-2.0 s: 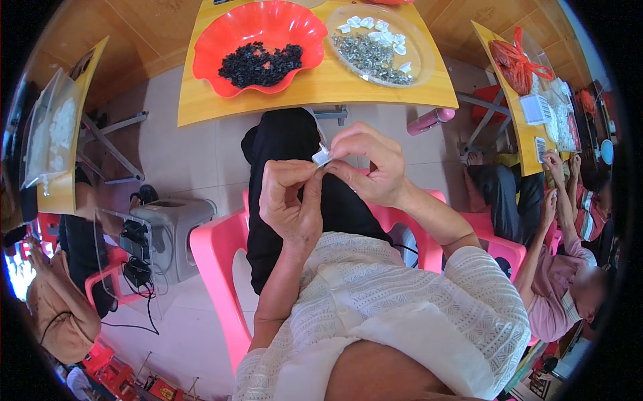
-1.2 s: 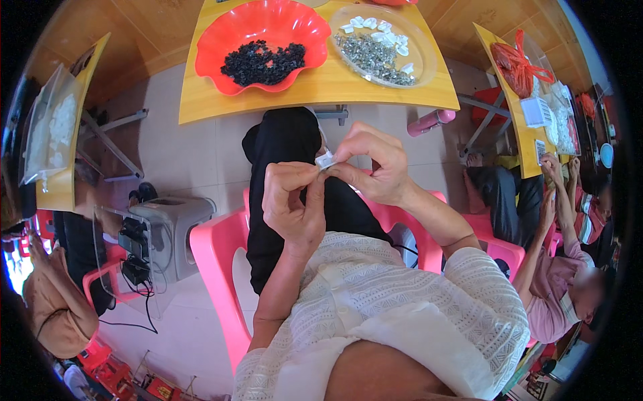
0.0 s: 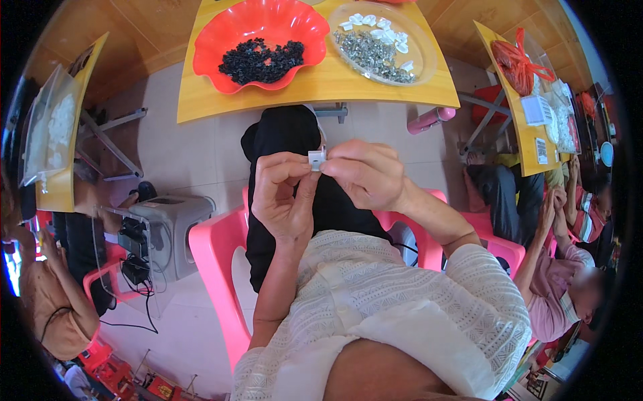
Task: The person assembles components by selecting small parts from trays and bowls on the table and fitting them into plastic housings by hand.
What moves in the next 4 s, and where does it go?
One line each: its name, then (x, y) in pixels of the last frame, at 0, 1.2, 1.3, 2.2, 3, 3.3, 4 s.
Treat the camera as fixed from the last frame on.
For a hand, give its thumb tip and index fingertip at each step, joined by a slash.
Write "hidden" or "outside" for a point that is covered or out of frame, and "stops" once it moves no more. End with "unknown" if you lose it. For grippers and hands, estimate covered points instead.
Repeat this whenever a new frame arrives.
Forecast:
white round plastic housing: (316, 159) (323, 157) (320, 157) (329, 128) hidden hidden hidden
left hand: (320, 170)/(306, 165) (321, 169)/(312, 167) (320, 169)/(310, 167) (302, 144)/(287, 124) unknown
right hand: (331, 167)/(330, 166) (336, 159)/(338, 153) (332, 162)/(336, 153) (332, 126)/(340, 124) outside outside (408, 67)/(406, 61)

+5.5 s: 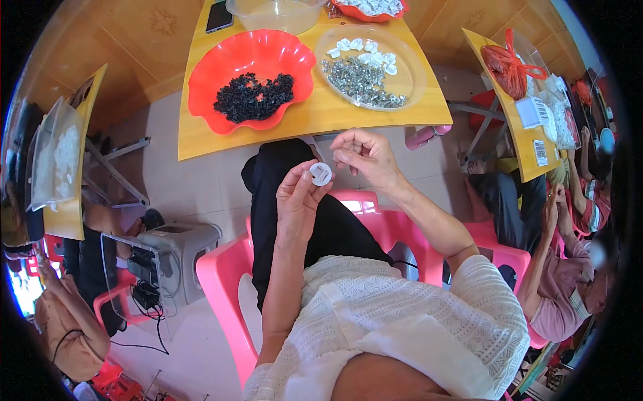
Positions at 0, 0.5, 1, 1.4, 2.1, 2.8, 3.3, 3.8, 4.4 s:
white round plastic housing: (320, 174) (323, 188) (311, 176) (314, 178) (315, 179) (320, 183) (324, 183) stops
small silver metal contact: hidden hidden hidden hidden (395, 76) (328, 180) (327, 190) (324, 190) (327, 185)
left hand: (307, 172)/(313, 162) (310, 177)/(317, 173) (303, 179)/(305, 166) (300, 179)/(308, 168) (302, 180)/(310, 170) (300, 186)/(310, 172) (311, 191)/(312, 174) stops
right hand: (337, 154)/(334, 150) (328, 180)/(330, 178) (346, 147)/(344, 146) (415, 90)/(412, 87) (402, 81)/(398, 79) (342, 182)/(341, 178) (337, 190)/(337, 185) (334, 189)/(334, 185) (341, 187)/(340, 182)

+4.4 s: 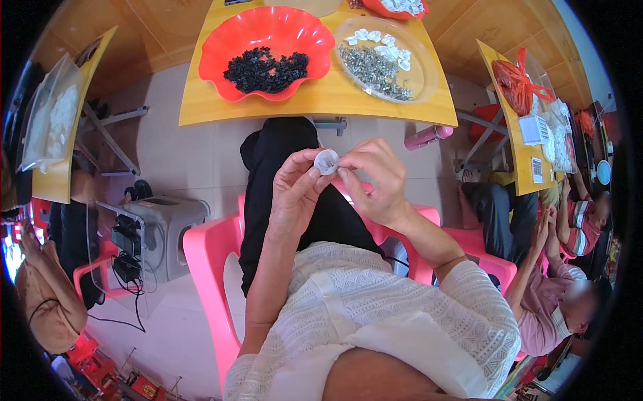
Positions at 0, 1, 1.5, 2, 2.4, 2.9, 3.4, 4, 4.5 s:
white round plastic housing: (327, 162) (333, 165) (334, 163) (329, 167) (324, 172) (323, 174) (318, 169) (304, 170) (302, 169)
small silver metal contact: (333, 165) (335, 168) (333, 168) (331, 168) (324, 173) (323, 175) hidden hidden hidden
left hand: (316, 169)/(317, 152) (331, 178)/(328, 160) (331, 176)/(330, 160) (319, 167)/(324, 153) (319, 171)/(321, 159) (318, 171)/(321, 162) (317, 170)/(314, 159) (305, 168)/(302, 163) (303, 167)/(301, 160)
right hand: (346, 169)/(346, 163) (342, 170)/(348, 168) (340, 165)/(349, 157) (339, 164)/(339, 156) (334, 168)/(337, 163) (332, 170)/(335, 165) (326, 168)/(326, 162) (279, 44)/(278, 43) (277, 49)/(273, 47)

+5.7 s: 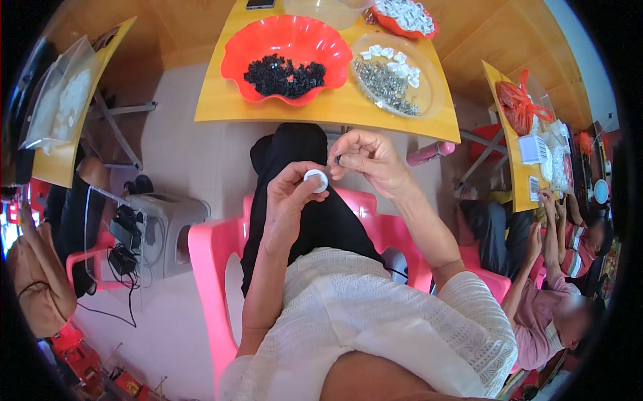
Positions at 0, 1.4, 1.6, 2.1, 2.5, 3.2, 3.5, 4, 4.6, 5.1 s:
white round plastic housing: (315, 180) (316, 187) (317, 187) (317, 189) (324, 192) (321, 189) (319, 188) (320, 180) stops
small black plastic insert: (339, 159) (320, 175) (320, 173) (322, 175) (323, 178) (322, 174) (321, 176) (333, 165) (328, 167) (326, 170)
left hand: (315, 176)/(317, 169) (311, 173)/(314, 175) (312, 174)/(314, 174) (321, 178)/(318, 176) (327, 183)/(326, 179) (323, 181)/(323, 178) (323, 182)/(320, 177) (314, 179)/(320, 164) (317, 178)/(315, 165) (315, 179)/(313, 166)
right hand: (342, 158)/(336, 153) (327, 178)/(321, 172) (326, 176)/(319, 170) (330, 172)/(327, 168) (332, 174)/(329, 166) (331, 178)/(328, 171) (329, 180)/(329, 173) (339, 165)/(338, 163) (330, 171)/(332, 167) unknown

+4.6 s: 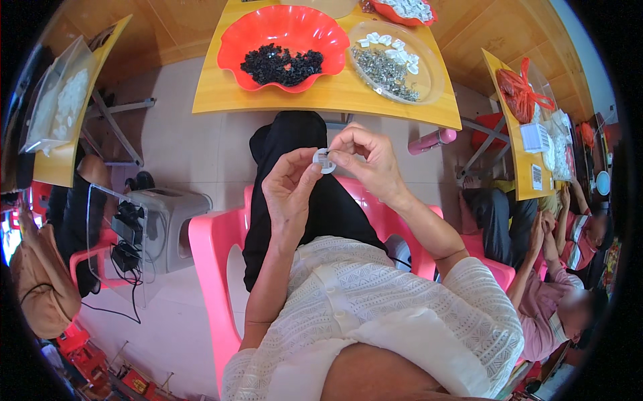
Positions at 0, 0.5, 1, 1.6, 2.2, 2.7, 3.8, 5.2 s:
small black plastic insert: (329, 152) (326, 155) (323, 157) (322, 158) (315, 165) (315, 166) (318, 160) (323, 158)

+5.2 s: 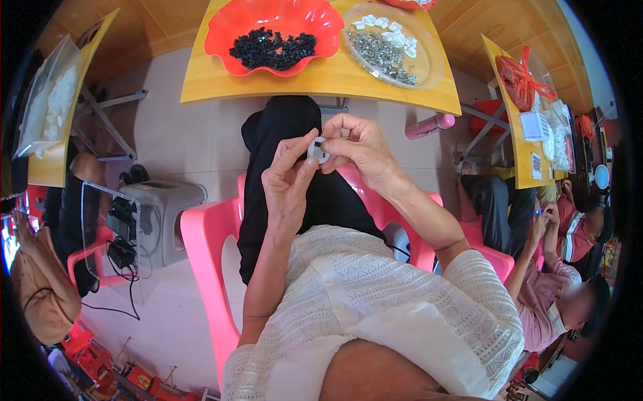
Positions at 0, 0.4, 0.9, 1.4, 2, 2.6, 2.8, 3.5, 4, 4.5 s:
small black plastic insert: (318, 144) (313, 150) (313, 154) (313, 158) hidden hidden hidden hidden (318, 162) hidden
left hand: (317, 160)/(316, 133) (309, 158)/(308, 136) (303, 159)/(304, 153) (304, 161)/(300, 160) (311, 164)/(309, 163) (314, 167)/(312, 167) (312, 167)/(310, 167) (314, 170)/(312, 170) (311, 168)/(308, 170) (306, 154)/(304, 153)
right hand: (324, 144)/(324, 139) (320, 149)/(322, 144) (317, 157)/(317, 152) (315, 169)/(326, 161) (322, 164)/(332, 153) (329, 165)/(334, 159) (325, 166)/(334, 159) (330, 167)/(336, 163) (321, 170)/(330, 158) (323, 154)/(323, 145)

